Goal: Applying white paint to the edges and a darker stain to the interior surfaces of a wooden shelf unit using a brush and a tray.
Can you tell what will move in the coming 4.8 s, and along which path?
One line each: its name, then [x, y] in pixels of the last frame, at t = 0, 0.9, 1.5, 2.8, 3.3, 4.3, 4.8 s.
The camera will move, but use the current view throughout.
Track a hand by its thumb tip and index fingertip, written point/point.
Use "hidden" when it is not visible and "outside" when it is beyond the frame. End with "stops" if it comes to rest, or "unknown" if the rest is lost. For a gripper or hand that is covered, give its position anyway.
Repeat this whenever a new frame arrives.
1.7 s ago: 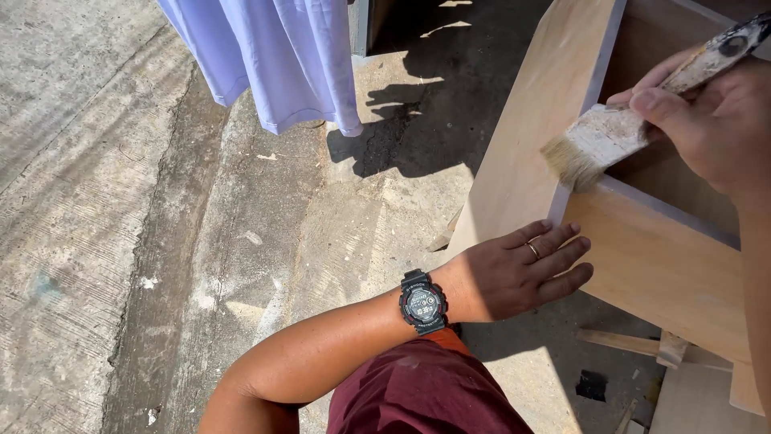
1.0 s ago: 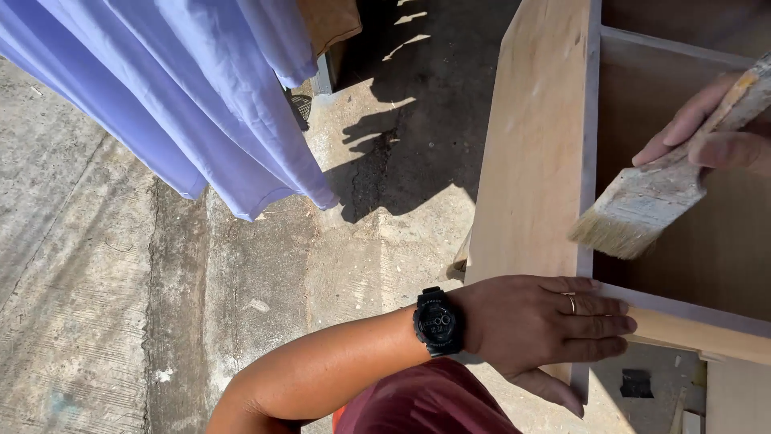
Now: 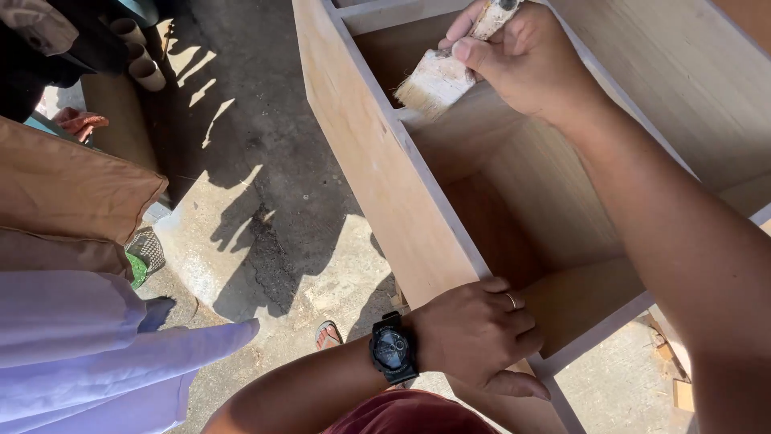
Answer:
paint-stained paintbrush: [458, 63] outside outside outside outside outside outside
left hand: [547, 395]/[515, 341] [411, 192]/[433, 158] [392, 127]/[407, 123] [419, 62]/[410, 77] stops
right hand: [459, 48]/[451, 50] outside outside outside outside outside outside

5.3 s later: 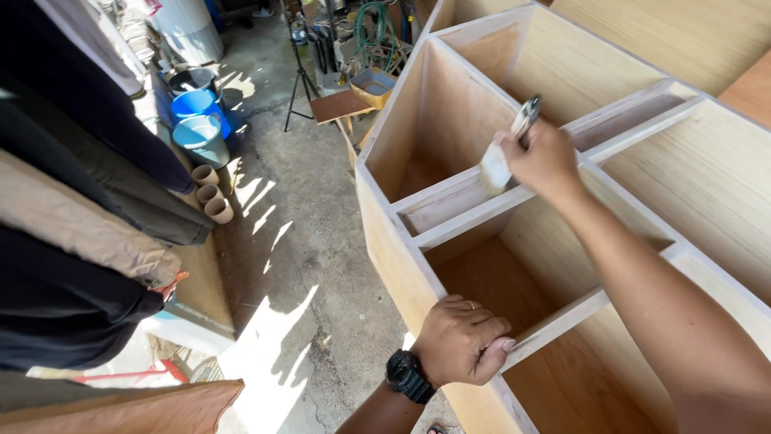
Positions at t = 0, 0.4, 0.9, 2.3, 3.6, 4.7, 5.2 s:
paint-stained paintbrush: [508, 149] [445, 184] [446, 196] [448, 194] [500, 189] [452, 170] [494, 149]
left hand: [510, 337]/[505, 334] [507, 334]/[503, 334] [506, 337]/[503, 332] [507, 338]/[502, 335] [483, 257]/[505, 248] [482, 272]/[476, 266] [444, 261]/[445, 234]
right hand: [493, 141]/[498, 158] [461, 160]/[460, 167] [458, 182]/[453, 183] [452, 185]/[448, 180] [508, 174]/[495, 178] [463, 150]/[446, 162] [500, 136]/[489, 134]

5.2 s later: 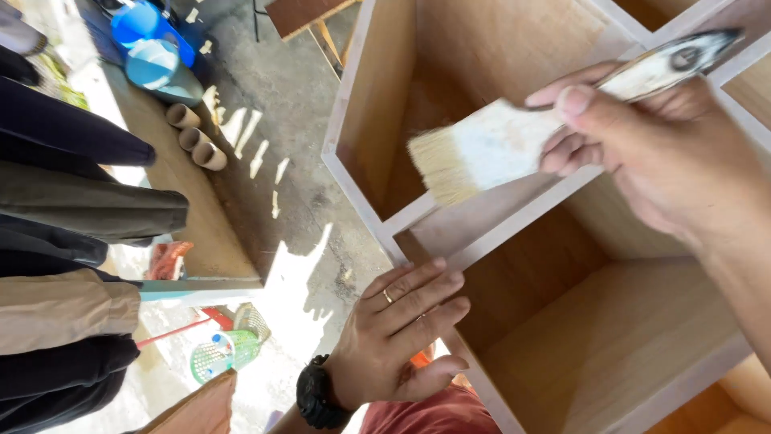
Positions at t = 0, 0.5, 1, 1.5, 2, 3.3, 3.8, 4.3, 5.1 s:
paint-stained paintbrush: [548, 127] [478, 135] [387, 140] [377, 1] outside [439, 44] [424, 35] [421, 79] [424, 268]
left hand: [468, 367]/[466, 307] [319, 228]/[314, 209] [356, 285]/[357, 267] [367, 283]/[372, 262] [327, 169]/[339, 139] outside outside [418, 51]/[435, 37] [397, 100]/[416, 89]
right hand: [561, 101]/[539, 96] [464, 134]/[449, 118] [353, 134]/[353, 136] [365, 17]/[346, 5] outside [410, 24]/[412, 5] [395, 10]/outside [383, 55]/[390, 35] [373, 269]/[404, 253]

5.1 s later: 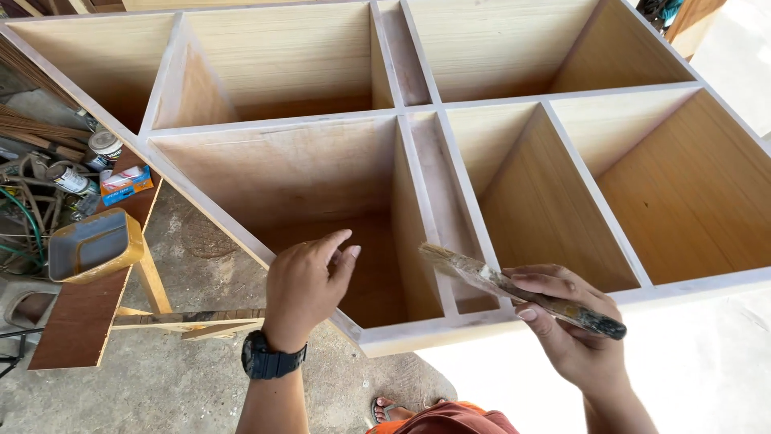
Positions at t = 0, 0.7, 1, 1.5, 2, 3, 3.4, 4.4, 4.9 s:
paint-stained paintbrush: [512, 287] [588, 334] outside [218, 416] [100, 349] [89, 302] stops
left hand: [354, 249]/[348, 234] [321, 356]/[319, 342] [296, 394]/[299, 390] outside outside outside outside outside [11, 97]/[25, 108]
right hand: [523, 311]/[516, 284] [595, 369]/[599, 352] outside [226, 430]/[218, 415] [121, 362]/[113, 358] outside outside outside [27, 89]/[25, 102]

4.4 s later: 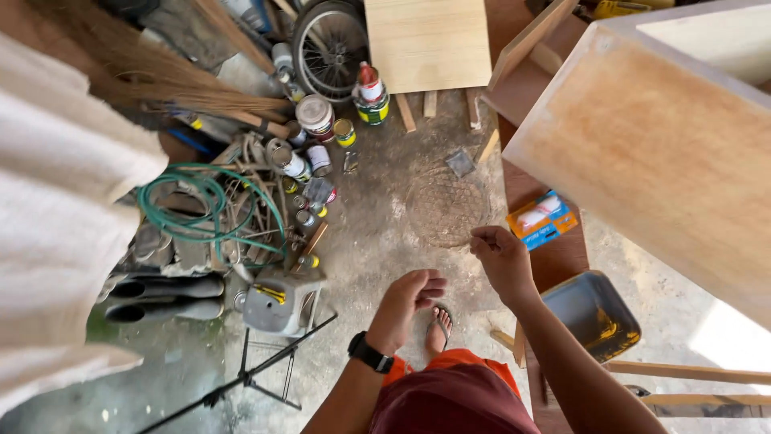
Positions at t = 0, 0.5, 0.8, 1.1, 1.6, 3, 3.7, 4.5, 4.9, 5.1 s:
dark metal scraper blade: hidden [543, 1] [543, 1] [543, 1] [549, 7] [459, 163] [537, 333] [563, 321] [563, 318] [568, 316]
yellow plastic tray with gray interior: [587, 318] [587, 318] [587, 318] [587, 318] [587, 318] [587, 318] [587, 318] [574, 334] stops
left hand: [425, 276]/[439, 273] [441, 124]/[448, 137] [476, 29]/[475, 37] [529, 11]/[525, 4] [541, 25]/[534, 2] [441, 178]/[441, 175] [529, 309]/[522, 308] [561, 297]/[562, 289] [546, 298]/[561, 289] [543, 297]/[560, 289]
right hand: [471, 242]/[473, 236] [476, 115]/[477, 136] [467, 40]/[466, 42] [486, 17]/[483, 19] [487, 22]/[485, 22] [463, 159]/[458, 162] [535, 324]/[544, 325] [551, 338]/[565, 312] [545, 338]/[562, 309] [554, 335]/[568, 308]

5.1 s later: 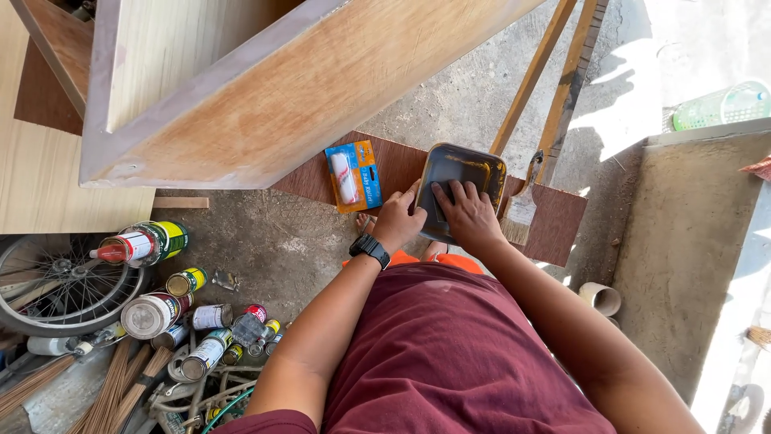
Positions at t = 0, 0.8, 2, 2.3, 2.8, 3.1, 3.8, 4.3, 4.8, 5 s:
dark metal scraper blade: [443, 197] [443, 189] [445, 231] [460, 210] [317, 256] [179, 223] [87, 106] [75, 107] hidden hidden
left hand: [418, 210]/[416, 182] [416, 210]/[414, 187] [421, 194]/[415, 188] [412, 190]/[414, 198] [310, 248]/[314, 238] [177, 235]/[173, 240] [95, 126]/[108, 132] [284, 231]/[290, 238] [409, 212]/[405, 221] [414, 198]/[407, 207]
right hand: [456, 216]/[436, 189] [449, 204]/[436, 178] [459, 244]/[442, 232] [463, 224]/[450, 207] [361, 268]/[345, 255] [304, 241]/[325, 252] [304, 217]/[310, 219] [389, 200]/[385, 199] [429, 221]/[432, 220] [414, 228]/[423, 220]

